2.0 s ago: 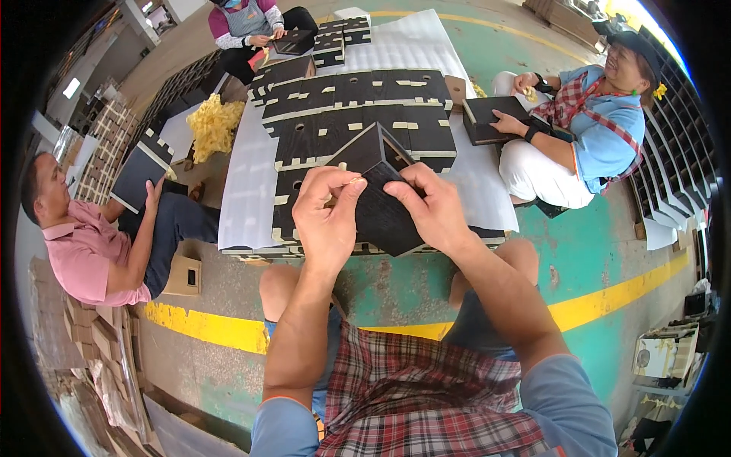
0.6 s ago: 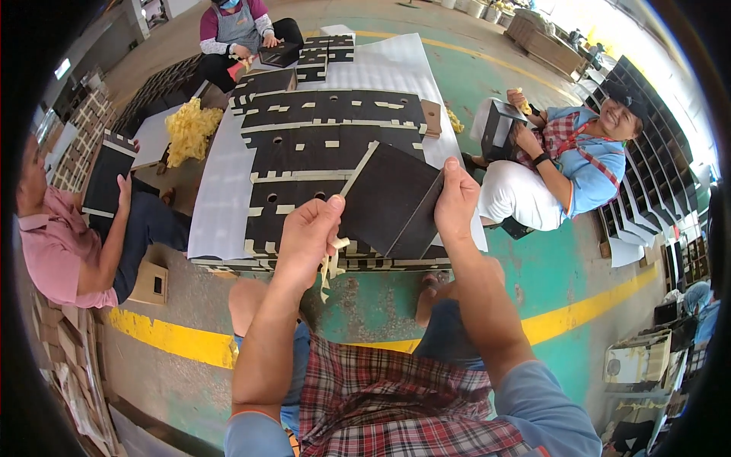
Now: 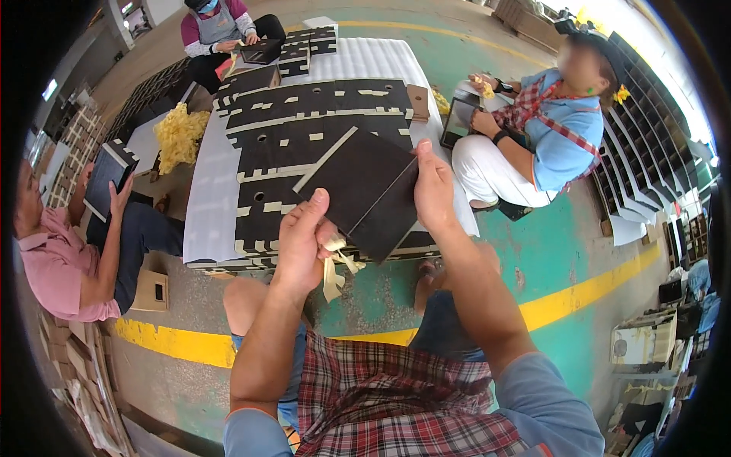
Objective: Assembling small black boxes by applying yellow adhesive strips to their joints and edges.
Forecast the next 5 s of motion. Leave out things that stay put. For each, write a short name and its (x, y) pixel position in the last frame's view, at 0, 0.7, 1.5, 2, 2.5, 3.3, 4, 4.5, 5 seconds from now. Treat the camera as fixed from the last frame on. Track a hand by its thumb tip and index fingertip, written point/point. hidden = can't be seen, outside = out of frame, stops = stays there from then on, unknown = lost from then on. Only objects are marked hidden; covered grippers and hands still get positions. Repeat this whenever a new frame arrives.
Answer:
black wooden box: (361, 192) (383, 218) (354, 219) (352, 222) (356, 216) (359, 218) (364, 232) (367, 230) (369, 226)
wad of yellow masking tape: (336, 265) (273, 247) hidden hidden (305, 212) (307, 216) (316, 244) (322, 264) (328, 264)
left hand: (326, 192)/(320, 222) (286, 206)/(285, 215) (327, 224)/(320, 219) (315, 217)/(314, 214) (332, 204)/(326, 204) (335, 209)/(329, 207) (341, 240)/(328, 246) (342, 227)/(335, 235) (347, 222)/(340, 235)
right hand: (422, 141)/(400, 166) (386, 180)/(386, 188) (342, 236)/(351, 220) (336, 230)/(347, 218) (341, 221)/(352, 206) (345, 223)/(353, 208) (355, 248)/(362, 230) (362, 229)/(368, 216) (365, 231)/(372, 215)

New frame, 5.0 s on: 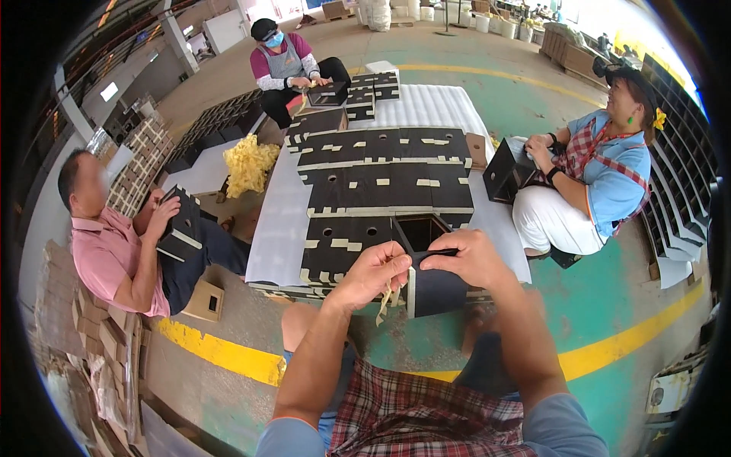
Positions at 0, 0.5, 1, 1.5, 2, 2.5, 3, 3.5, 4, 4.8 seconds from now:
black wooden box: (429, 263) (435, 256) (442, 255) (453, 221) (484, 183) (410, 226) (429, 244) (425, 241) stops
wad of yellow masking tape: (388, 295) (388, 294) (394, 268) (369, 277) (354, 264) (383, 287) (393, 284) (366, 247) (366, 251) (341, 238)
left hand: (410, 257)/(402, 269) (404, 254)/(401, 265) (416, 262)/(410, 238) (391, 262)/(389, 261) (326, 239)/(330, 228) (369, 226)/(388, 241) (414, 273)/(416, 262) (381, 243)/(372, 227) (376, 246)/(369, 233) (336, 230)/(336, 232)
right hand: (425, 267)/(433, 253) (436, 243)/(442, 238) (446, 231)/(450, 228) (481, 194)/(483, 199) (534, 168)/(524, 174) (471, 205)/(470, 213) (452, 206)/(438, 203) (424, 235)/(429, 229) (415, 239)/(426, 236) (425, 244)/(438, 230)

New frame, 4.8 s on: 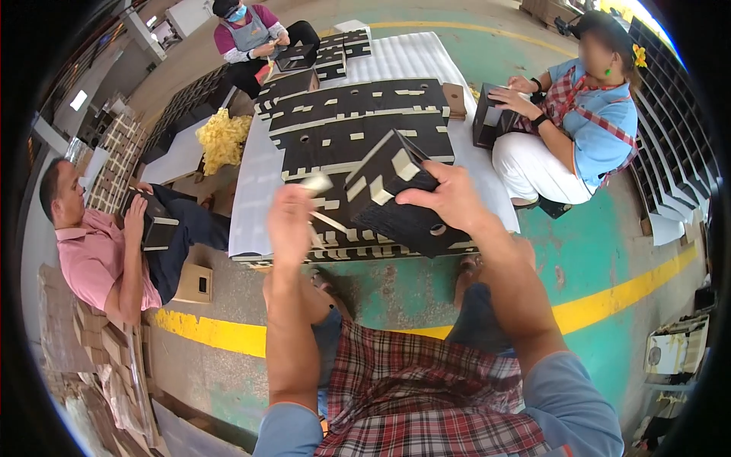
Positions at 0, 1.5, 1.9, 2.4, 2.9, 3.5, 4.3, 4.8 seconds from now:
black wooden box: (400, 192) (388, 202) (393, 199) (389, 205) (413, 186) (416, 192) (387, 216) (390, 212)
wad of yellow masking tape: (313, 200) (320, 214) (330, 215) (318, 250) (316, 235) (311, 218) (344, 232) (341, 231)
left hand: (307, 192)/(308, 194) (337, 198)/(335, 198) (348, 208)/(348, 196) (321, 231)/(316, 218) (319, 212)/(314, 201) (287, 201)/(280, 204) (381, 242)/(361, 214) (374, 232)/(362, 212)
right hand: (400, 197)/(414, 181) (397, 213)/(405, 188) (398, 208)/(408, 188) (397, 200)/(404, 185) (432, 172)/(435, 165) (429, 177)/(430, 165) (387, 226)/(405, 208) (392, 220)/(410, 201)

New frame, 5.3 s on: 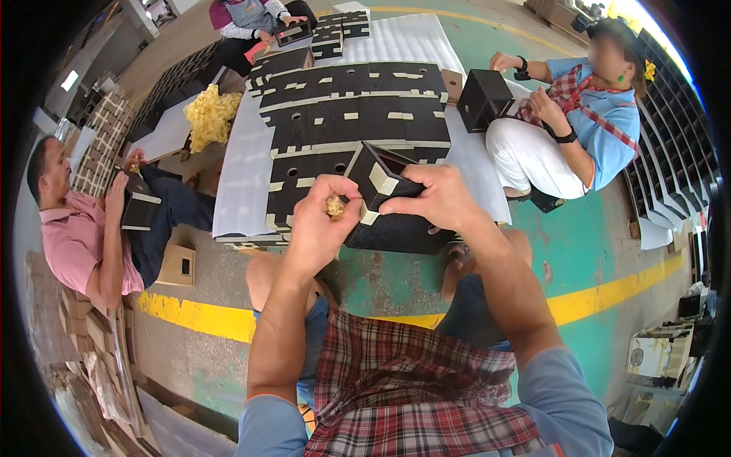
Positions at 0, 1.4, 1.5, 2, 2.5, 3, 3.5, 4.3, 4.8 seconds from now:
black wooden box: (391, 200) (379, 197) (378, 199) (380, 206) (384, 202) (376, 217) (379, 208) (397, 185) (402, 185)
wad of yellow masking tape: (335, 206) (322, 210) (329, 214) (339, 216) (334, 212) (331, 213) (327, 214) (350, 253) (333, 242)
left hand: (356, 202)/(355, 192) (350, 201)/(341, 176) (362, 211)/(347, 181) (372, 217)/(352, 193) (361, 205)/(351, 184) (353, 206)/(343, 187) (354, 211)/(350, 190) (358, 233)/(337, 234) (321, 176)/(337, 196)
right hand: (384, 210)/(402, 189) (368, 227)/(392, 204) (368, 231)/(393, 207) (369, 236)/(396, 210) (373, 231)/(398, 205) (372, 243)/(396, 216) (368, 227)/(386, 206) (384, 170)/(412, 169) (409, 167)/(420, 173)

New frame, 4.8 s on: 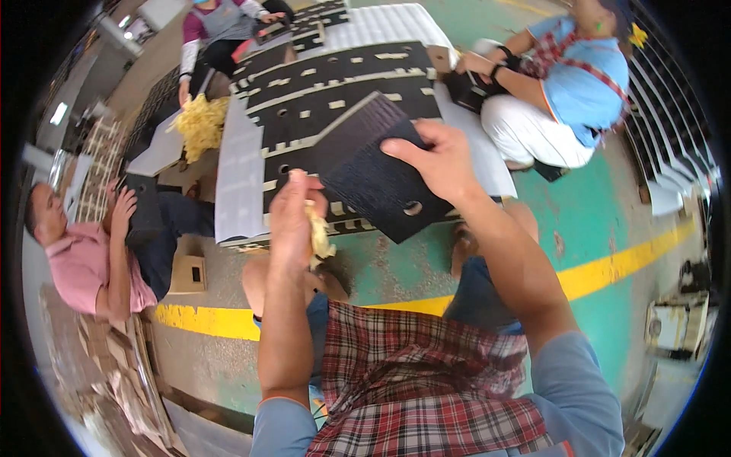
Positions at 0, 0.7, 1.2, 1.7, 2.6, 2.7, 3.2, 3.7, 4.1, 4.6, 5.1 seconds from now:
black wooden box: (379, 167) (348, 177) (374, 172) (375, 175) (370, 177) (371, 176) (376, 176) stops
wad of yellow masking tape: (319, 234) (329, 251) (269, 203) (334, 201) (322, 197) (320, 196) (333, 199) (334, 205) (344, 201) (327, 201) (325, 206)
left hand: (296, 170)/(317, 187) (345, 206)/(347, 188) (298, 178)/(291, 172) (348, 191)/(340, 174) (354, 189)/(338, 182) (352, 188)/(340, 181) (363, 196)/(347, 184) (349, 196)/(340, 184) (350, 195)/(343, 182) (356, 189)/(344, 180) (349, 188)/(346, 175)
right hand: (383, 147)/(398, 152) (381, 163)/(401, 173) (377, 175)/(378, 151) (356, 205)/(358, 181) (350, 213)/(360, 190) (352, 213)/(360, 189) (357, 216)/(356, 188) (356, 213)/(363, 194) (357, 208)/(363, 191) (355, 213)/(356, 188) (359, 214)/(358, 186)

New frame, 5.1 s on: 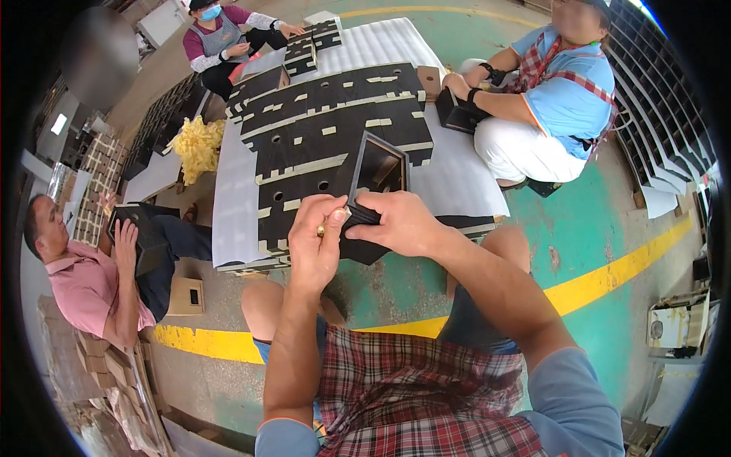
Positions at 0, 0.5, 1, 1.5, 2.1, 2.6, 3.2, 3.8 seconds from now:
black wooden box: (371, 197) (368, 192) (367, 195) (367, 196) (367, 194) (348, 170) (353, 162) (378, 155)
wad of yellow masking tape: (321, 230) (320, 217) (322, 220) (327, 218) (314, 220) (282, 240) (258, 236) (322, 256)
left hand: (344, 212)/(341, 199) (348, 208)/(342, 194) (345, 209)/(340, 204) (346, 205)/(343, 201) (334, 206)/(336, 203) (260, 202)/(263, 200) (215, 210)/(223, 209) (303, 201)/(326, 203)
right hand: (354, 236)/(353, 209) (351, 233)/(358, 211) (353, 230)/(370, 212) (356, 226)/(359, 205) (355, 228)/(363, 204) (359, 189)/(369, 171) (372, 180)/(375, 164) (411, 165)/(413, 146)

